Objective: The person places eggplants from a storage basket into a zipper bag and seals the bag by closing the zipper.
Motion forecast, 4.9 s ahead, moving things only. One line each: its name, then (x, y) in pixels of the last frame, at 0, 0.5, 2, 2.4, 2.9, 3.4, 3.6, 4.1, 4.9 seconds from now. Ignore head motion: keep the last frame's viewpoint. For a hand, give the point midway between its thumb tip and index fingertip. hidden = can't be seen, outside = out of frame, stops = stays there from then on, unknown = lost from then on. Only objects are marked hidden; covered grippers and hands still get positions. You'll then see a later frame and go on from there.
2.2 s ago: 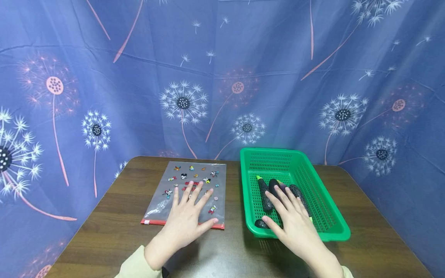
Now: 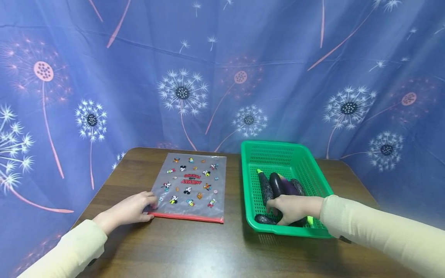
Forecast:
small dark eggplant with bright green stem: (277, 222) (276, 221) (282, 217) (281, 212) (281, 205) (277, 194) (274, 189) (266, 184) (231, 193)
left hand: (155, 215) (153, 215) (156, 208) (155, 202) (159, 197) (161, 196) stops
right hand: (278, 224) (279, 226) (281, 216) (279, 210) (281, 203) (278, 191) (275, 185) (263, 178) (229, 187)

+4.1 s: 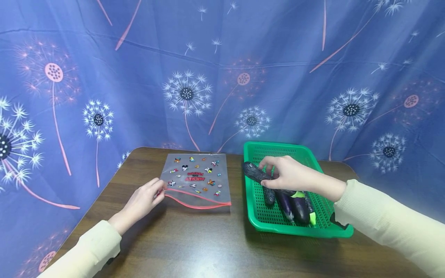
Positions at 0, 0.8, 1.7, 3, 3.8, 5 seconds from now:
small dark eggplant with bright green stem: (269, 180) (235, 188) (210, 208) (202, 215) (200, 212) (205, 213)
right hand: (266, 178) (232, 185) (206, 206) (200, 210) (200, 211) (217, 225)

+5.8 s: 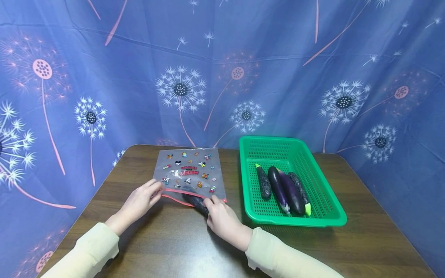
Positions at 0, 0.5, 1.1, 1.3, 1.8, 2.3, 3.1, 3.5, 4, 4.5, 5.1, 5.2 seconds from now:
small dark eggplant with bright green stem: (198, 204) (194, 200) (189, 199) (189, 199) (190, 199) (189, 199) (183, 197) (182, 195) (178, 193) (175, 190) stops
right hand: (212, 214) (206, 209) (206, 209) (209, 210) (215, 213) (214, 214) (208, 209) (203, 206) (199, 203) (192, 201) (192, 203) (192, 206)

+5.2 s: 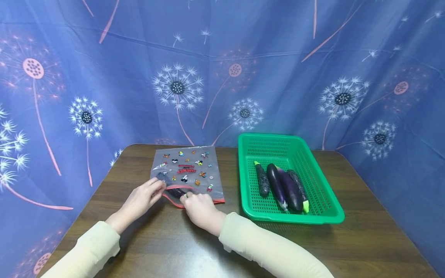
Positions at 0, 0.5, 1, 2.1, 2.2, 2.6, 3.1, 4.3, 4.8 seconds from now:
clear cartoon-print zipper bag with red zipper: (186, 173) (187, 174) (193, 177) stops
right hand: (190, 206) (203, 203) (238, 184) (265, 156) (265, 156) (269, 161) (273, 164) (271, 170) (271, 164)

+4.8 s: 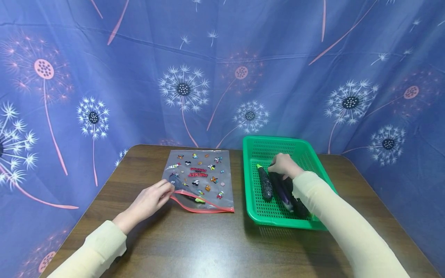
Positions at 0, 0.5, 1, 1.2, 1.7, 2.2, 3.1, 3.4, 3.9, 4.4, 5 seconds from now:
long glossy purple eggplant with pale stem: (280, 188) (277, 182) (272, 173) (268, 170) (254, 173) (240, 185) (217, 212) (213, 217) (214, 223) stops
right hand: (276, 167) (272, 159) (266, 150) (260, 147) (242, 148) (228, 159) (201, 191) (197, 195) (195, 202) stops

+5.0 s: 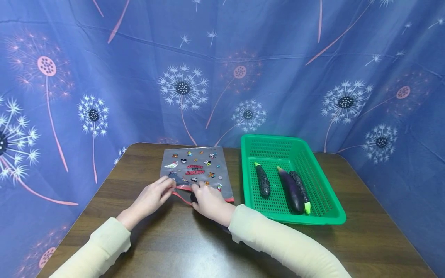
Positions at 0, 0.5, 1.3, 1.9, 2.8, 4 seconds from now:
long glossy purple eggplant with pale stem: (212, 217) (210, 212) (211, 210) (209, 207) (198, 200) (187, 193)
right hand: (197, 199) (206, 205) (226, 220) (224, 216) (210, 207) (201, 203)

